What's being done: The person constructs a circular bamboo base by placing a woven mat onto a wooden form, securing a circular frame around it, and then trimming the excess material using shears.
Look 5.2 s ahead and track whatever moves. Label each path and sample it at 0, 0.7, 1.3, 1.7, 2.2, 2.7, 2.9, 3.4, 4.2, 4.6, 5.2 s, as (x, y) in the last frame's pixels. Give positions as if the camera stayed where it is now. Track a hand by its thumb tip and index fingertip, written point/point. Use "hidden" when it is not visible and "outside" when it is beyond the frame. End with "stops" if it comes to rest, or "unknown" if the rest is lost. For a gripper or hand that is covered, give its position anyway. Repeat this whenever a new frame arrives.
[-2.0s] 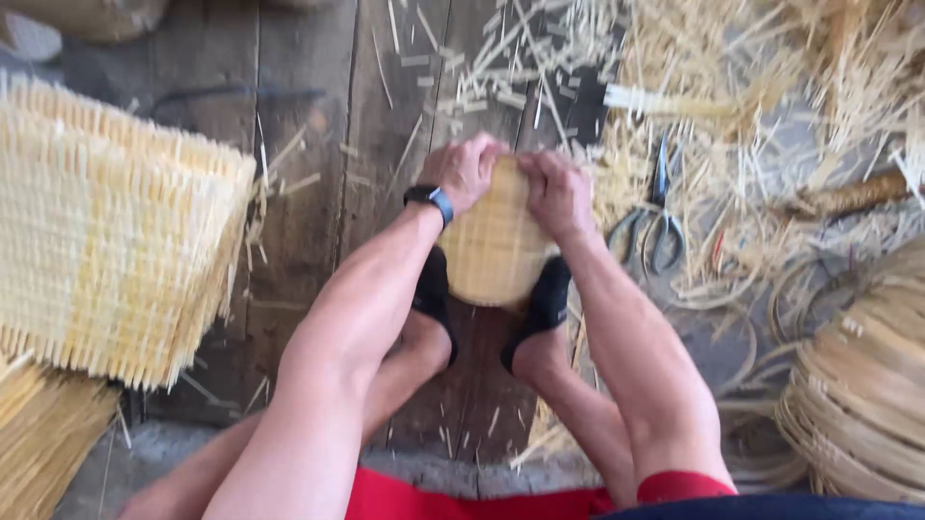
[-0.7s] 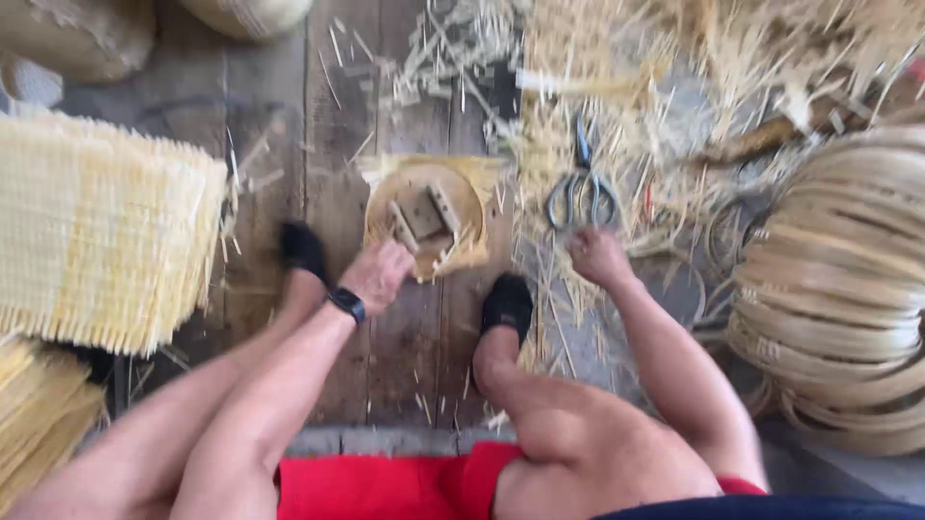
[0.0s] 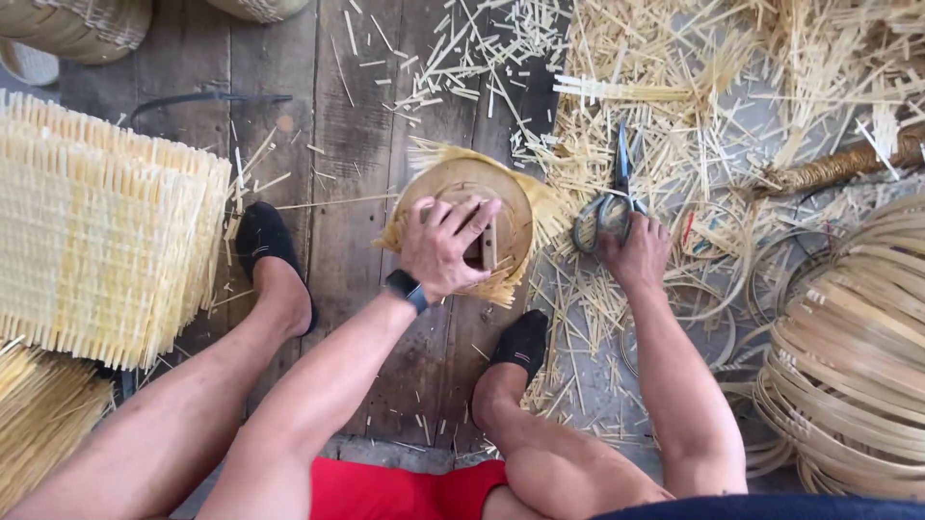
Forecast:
woven bamboo mat with round rim: (465, 225) (471, 234) (478, 233) (477, 235) (478, 238) (477, 232) (479, 237) (477, 242) (472, 240) (474, 234) (474, 242)
round wooden form: (464, 225) (470, 234) (478, 232) (478, 234) (478, 235) (477, 231) (479, 235) (477, 242) (475, 238) (476, 234) (477, 242)
metal shears: (617, 199) (610, 265) (567, 242) (568, 240) (570, 245) (564, 280) (568, 272) (580, 254) (576, 236) (575, 232) (556, 231)
left hand: (486, 266)/(494, 199) (502, 253)/(471, 181) (508, 255)/(478, 187) (510, 255)/(482, 185) (500, 272)/(490, 189) (510, 259)/(481, 184) (511, 260)/(482, 185) (499, 275)/(494, 196) (493, 277)/(498, 200) (470, 283)/(517, 218) (517, 268)/(494, 207)
right hand: (607, 231)/(641, 214) (580, 286)/(593, 277) (569, 261)/(600, 247) (571, 257)/(598, 244) (575, 265)/(598, 253) (561, 295)/(586, 289) (573, 287)/(591, 288) (584, 261)/(609, 255) (583, 248)/(609, 238) (580, 243)/(609, 229) (559, 252)/(592, 227)

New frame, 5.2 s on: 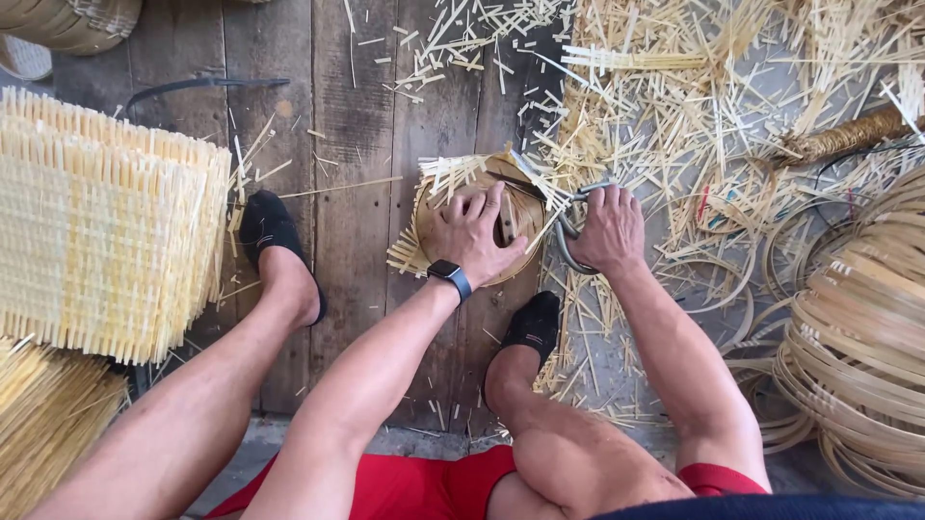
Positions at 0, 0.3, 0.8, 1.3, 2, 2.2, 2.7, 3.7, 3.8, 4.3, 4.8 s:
round wooden form: (478, 220) (478, 220) (477, 213) (474, 209) (480, 211) (478, 210) (474, 216) (468, 225) (467, 230) (464, 211) (460, 226)
metal shears: (559, 204) (570, 211) (555, 195) (555, 204) (560, 210) (575, 208) (575, 208) (577, 214) (553, 219) (642, 259) (725, 130)
left hand: (520, 245)/(496, 184) (511, 255)/(506, 188) (490, 262)/(513, 207) (509, 245)/(477, 171) (497, 232)/(506, 180) (481, 236)/(510, 188) (477, 248)/(510, 222) (471, 255)/(501, 250) (469, 261)/(496, 258) (478, 233)/(500, 200) (475, 246)/(488, 198)
right hand: (561, 229)/(595, 203) (572, 228)/(608, 215) (564, 219)/(591, 190) (568, 211)/(595, 190) (574, 216)/(602, 191) (592, 208)/(610, 196) (583, 221)/(608, 199) (580, 232)/(618, 208) (568, 241)/(599, 201) (626, 277)/(641, 281) (680, 149)/(707, 171)

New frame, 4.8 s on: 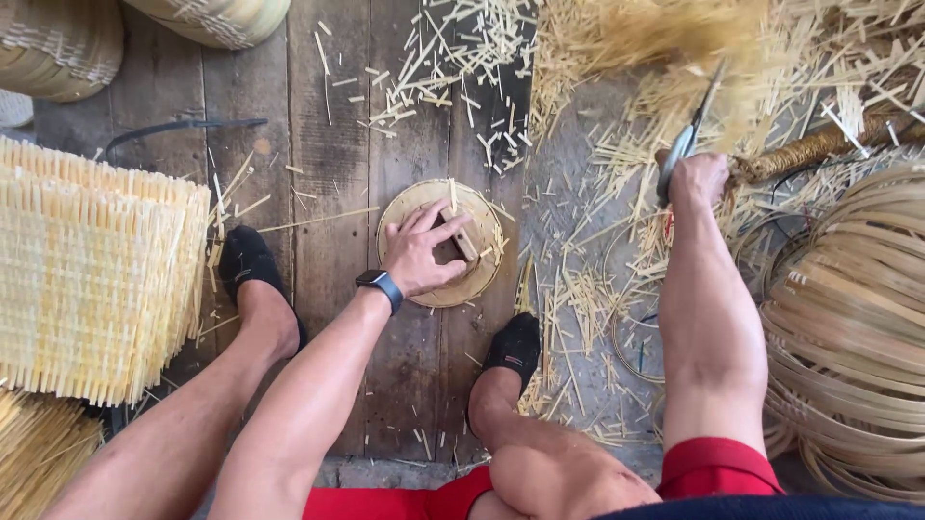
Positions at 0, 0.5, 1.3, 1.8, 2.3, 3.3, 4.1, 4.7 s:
woven bamboo mat with round rim: (441, 243) (457, 246) (464, 251) (465, 247) (453, 247) (415, 211) hidden hidden
round wooden form: (442, 243) (457, 246) (464, 252) (465, 243) (460, 241) (579, 216) (593, 221) (597, 232)
metal shears: (688, 139) (618, 221) stops
left hand: (458, 261)/(468, 214) (465, 183)/(458, 176) (413, 227)/(404, 218) (411, 266)/(421, 258) (419, 259)/(416, 254) (397, 193)/(371, 177) unknown
right hand: (649, 159)/(677, 178) (535, 238)/(548, 222) (519, 262)/(522, 262) (516, 279)/(511, 277) (505, 268)/(546, 229) (561, 236)/(638, 200) (566, 247)/(646, 203) (583, 245)/(659, 204)

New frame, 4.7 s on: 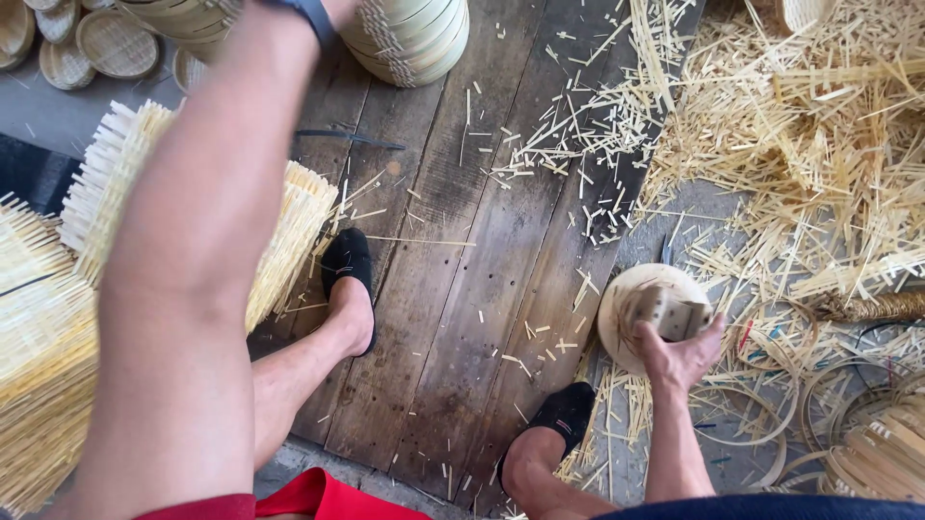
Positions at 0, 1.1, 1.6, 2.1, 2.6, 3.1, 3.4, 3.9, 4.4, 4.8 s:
round wooden form: (658, 318) (559, 292) hidden hidden hidden hidden hidden hidden hidden hidden
woven bamboo mat: (231, 224) (210, 240) (549, 298) (551, 285) stops
thin bamboo hoop: hidden hidden hidden (729, 435) (749, 449) (797, 358) (650, 345) (615, 400) (614, 305) (595, 362)
left hand: (379, 2)/(372, 18) (287, 279)/(251, 244) (539, 382)/(557, 368) (484, 274)/(481, 264) (474, 265)/(447, 237) (589, 296)/(590, 266) (581, 285)/(592, 279) (588, 255)/(575, 323) (525, 224)/(545, 248) (538, 233)/(524, 262)
right hand: (643, 326)/(723, 309) (603, 322)/(588, 317) (624, 317)/(612, 308) (594, 312)/(608, 304) (677, 408)/(696, 405) (820, 449)/(803, 441) (701, 375)/(758, 357) (583, 319)/(587, 313) (716, 306)/(676, 306) (700, 308)/(663, 307)

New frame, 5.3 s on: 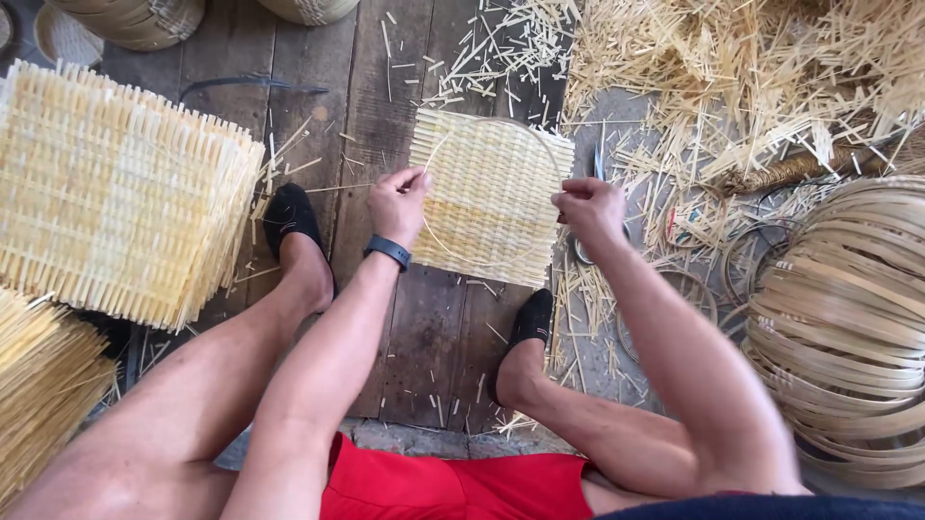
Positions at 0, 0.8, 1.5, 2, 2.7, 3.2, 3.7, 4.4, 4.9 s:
round wooden form: hidden hidden hidden hidden hidden (519, 161) (459, 206) (469, 201) (474, 209)
metal shears: (596, 195) (596, 195) (596, 195) (596, 195) (596, 195) (596, 195) (588, 211) (532, 229) (550, 226)
woven bamboo mat: (488, 198) (488, 198) (488, 198) (494, 186) (487, 205) (519, 147) (464, 205) (471, 200) (477, 209)
thin bamboo hoop: (488, 195) (484, 200) (480, 216) (494, 187) (494, 182) (537, 147) (471, 196) (479, 183) (482, 194)
left hand: (430, 170)/(424, 164) (420, 193)/(412, 189) (417, 207)/(411, 204) (493, 141)/(496, 133) (488, 130)/(478, 142) (496, 169)/(501, 128) (483, 229)/(424, 174) (485, 239)/(475, 157) (499, 245)/(499, 169)
right hand: (555, 196)/(562, 186) (545, 195)/(553, 188) (543, 208)/(550, 200) (444, 268)/(458, 214) (516, 144)/(515, 154) (684, 197)/(688, 199) (575, 261)/(602, 240) (524, 239)/(529, 248) (550, 245)/(579, 230)

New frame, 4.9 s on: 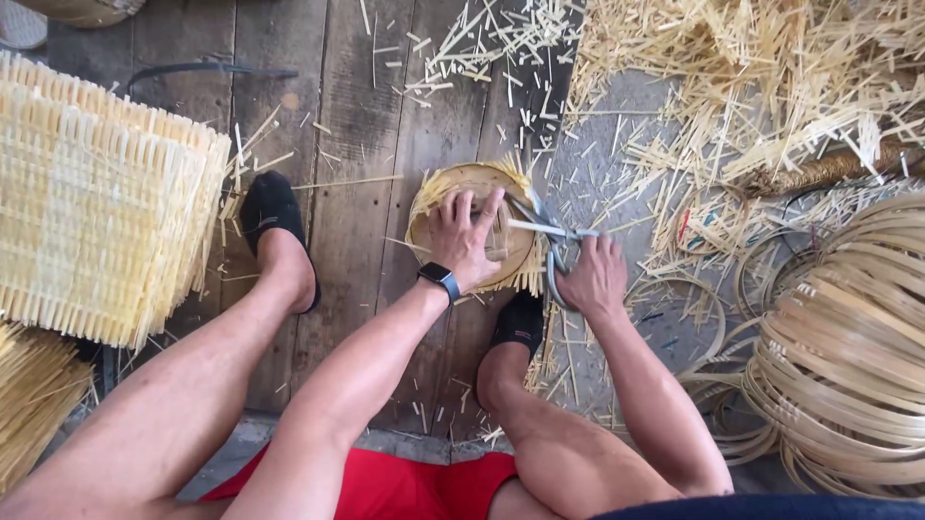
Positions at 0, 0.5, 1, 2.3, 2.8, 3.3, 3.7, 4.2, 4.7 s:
metal shears: (556, 241) (564, 231) (576, 233) (552, 218) (550, 219) (564, 225) (564, 228) (565, 231) (550, 222)
left hand: (499, 262)/(499, 185) (475, 270)/(516, 197) (487, 268)/(520, 212) (483, 278)/(518, 229) (510, 252)/(476, 183) (486, 275)/(501, 199) (511, 248)/(484, 186) (505, 260)/(497, 195) (498, 284)/(503, 222)
right hand: (556, 262)/(589, 246) (574, 245)/(595, 237) (587, 248)/(604, 238) (564, 234)/(594, 217) (559, 233)/(589, 213) (582, 232)/(596, 221) (579, 239)/(594, 220) (578, 243)/(595, 233) (554, 242)/(593, 223)

